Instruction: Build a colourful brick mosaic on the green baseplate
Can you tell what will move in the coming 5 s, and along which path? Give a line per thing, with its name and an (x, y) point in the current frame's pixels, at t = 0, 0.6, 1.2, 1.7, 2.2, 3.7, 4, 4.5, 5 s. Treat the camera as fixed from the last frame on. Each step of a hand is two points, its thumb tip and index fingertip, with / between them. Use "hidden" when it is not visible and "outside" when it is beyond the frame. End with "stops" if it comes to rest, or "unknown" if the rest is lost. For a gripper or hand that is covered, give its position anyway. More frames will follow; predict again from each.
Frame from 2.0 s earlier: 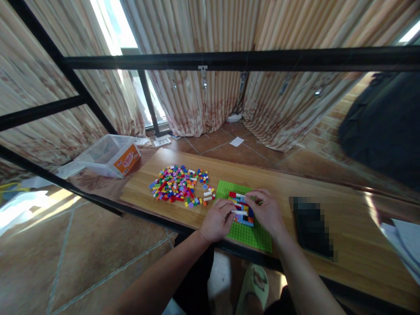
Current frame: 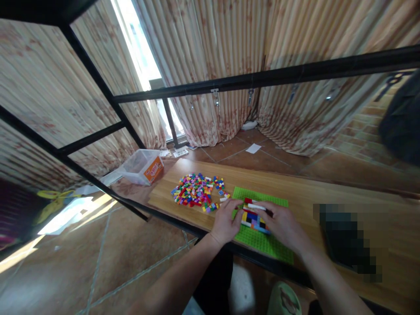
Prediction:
long white brick: (257, 207) (270, 195) (277, 195) (272, 196) (271, 196) (276, 196) (272, 201) (267, 205) (260, 211)
left hand: (242, 212)/(244, 206) (220, 193)/(221, 193) (221, 201)/(226, 199) (207, 200)/(212, 199) (209, 209)/(211, 208) (253, 208)/(258, 202) (255, 213)/(257, 204) stops
right hand: (255, 209)/(248, 207) (274, 199)/(267, 194) (280, 198)/(273, 193) (276, 199)/(269, 195) (275, 199)/(268, 195) (279, 196)/(272, 193) (277, 204)/(269, 197) (273, 208)/(268, 207) (267, 210)/(263, 211)

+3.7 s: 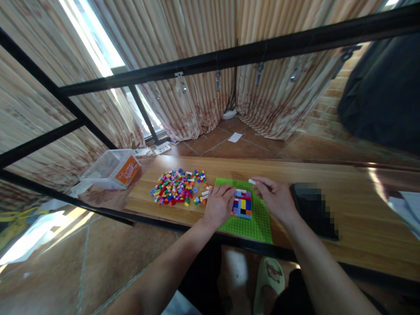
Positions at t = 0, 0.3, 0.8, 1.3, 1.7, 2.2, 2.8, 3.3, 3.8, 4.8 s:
long white brick: (253, 182) (250, 188) (247, 192) (241, 198) (242, 197) (242, 198) (242, 197) (243, 197) (240, 197) (245, 198)
right hand: (256, 182)/(250, 180) (255, 190)/(248, 184) (252, 194)/(248, 194) (246, 197)/(243, 198) (246, 196)/(245, 199) (246, 197)/(244, 200) (246, 197)/(244, 200) (246, 197)/(242, 199) (246, 197)/(242, 199) (250, 196)/(248, 198)

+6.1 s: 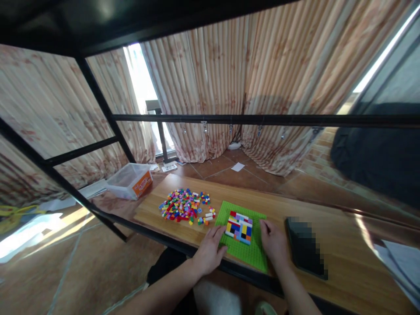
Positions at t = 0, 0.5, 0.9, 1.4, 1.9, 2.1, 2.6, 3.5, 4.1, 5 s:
small purple brick: hidden hidden hidden hidden hidden hidden hidden (220, 200) (225, 203) (209, 208)
left hand: (225, 249)/(227, 228) (229, 250)/(230, 228) (229, 251)/(231, 227) (230, 236)/(231, 227) (195, 193)/(200, 193) (189, 194)/(193, 193) (192, 198)/(197, 196) (220, 198)/(223, 196) (207, 192)/(210, 191) (191, 207)/(189, 210)
right hand: (262, 223)/(258, 223) (263, 222)/(262, 224) (264, 224)/(267, 226) (260, 221)/(264, 223) (253, 210)/(255, 212) (254, 208)/(255, 210) (249, 207)/(250, 208) (224, 205)/(223, 201) (222, 206)/(225, 204) (209, 211)/(208, 208)

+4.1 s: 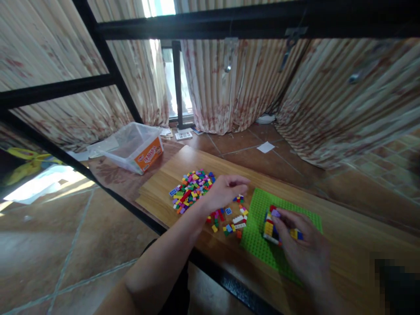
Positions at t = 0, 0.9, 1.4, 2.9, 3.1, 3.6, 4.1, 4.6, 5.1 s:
small purple brick: (276, 214) (244, 212) hidden hidden hidden hidden hidden hidden hidden
small yellow brick: hidden hidden hidden hidden hidden (250, 207) (261, 209) hidden hidden
small lime green brick: hidden hidden hidden hidden hidden (246, 205) (254, 205) (253, 198) (263, 212)
left hand: (248, 189)/(251, 186) (215, 204)/(212, 207) (257, 209)/(258, 212) (178, 198)/(181, 197) (184, 195)/(185, 191) (254, 216)/(253, 207) (260, 214)/(260, 206) (256, 203)/(256, 196) (266, 215)/(266, 207)
right hand: (274, 219)/(274, 213) (245, 218)/(242, 211) (255, 217)/(255, 205) (244, 221)/(241, 214) (246, 220)/(242, 213) (252, 214)/(252, 206) (262, 213)/(257, 211) (250, 215)/(245, 214) (262, 218)/(261, 210)

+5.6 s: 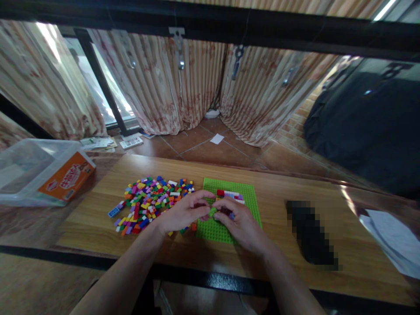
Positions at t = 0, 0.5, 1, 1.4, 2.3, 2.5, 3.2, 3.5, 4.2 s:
small lime green brick: (213, 212) (243, 196) (240, 196) (246, 193) (239, 196) (239, 196) (248, 191) (254, 185) hidden
left hand: (215, 211)/(219, 202) (213, 205)/(214, 199) (213, 208)/(216, 205) (212, 208)/(214, 204) (213, 208)/(214, 204) (213, 209)/(214, 205) (205, 198)/(206, 194) (193, 186)/(193, 182) (186, 186)/(189, 182)
right hand: (215, 214)/(211, 214) (245, 197)/(246, 196) (242, 199)/(241, 198) (247, 193)/(244, 193) (239, 195)/(239, 195) (239, 195)/(239, 196) (246, 191)/(245, 194) (255, 184)/(253, 184) (200, 222)/(193, 218)

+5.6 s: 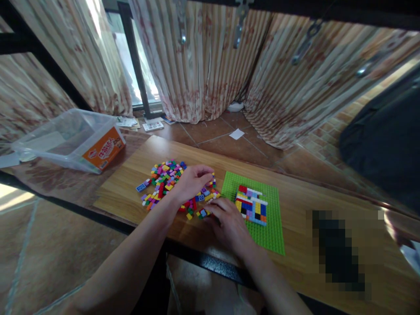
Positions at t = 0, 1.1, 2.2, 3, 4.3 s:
small yellow-green brick: hidden hidden (271, 187) (264, 191) (264, 191)
right hand: (208, 219)/(202, 209) (213, 216)/(212, 210) (274, 191)/(270, 186) (268, 195)/(261, 192) (265, 190)/(261, 191)

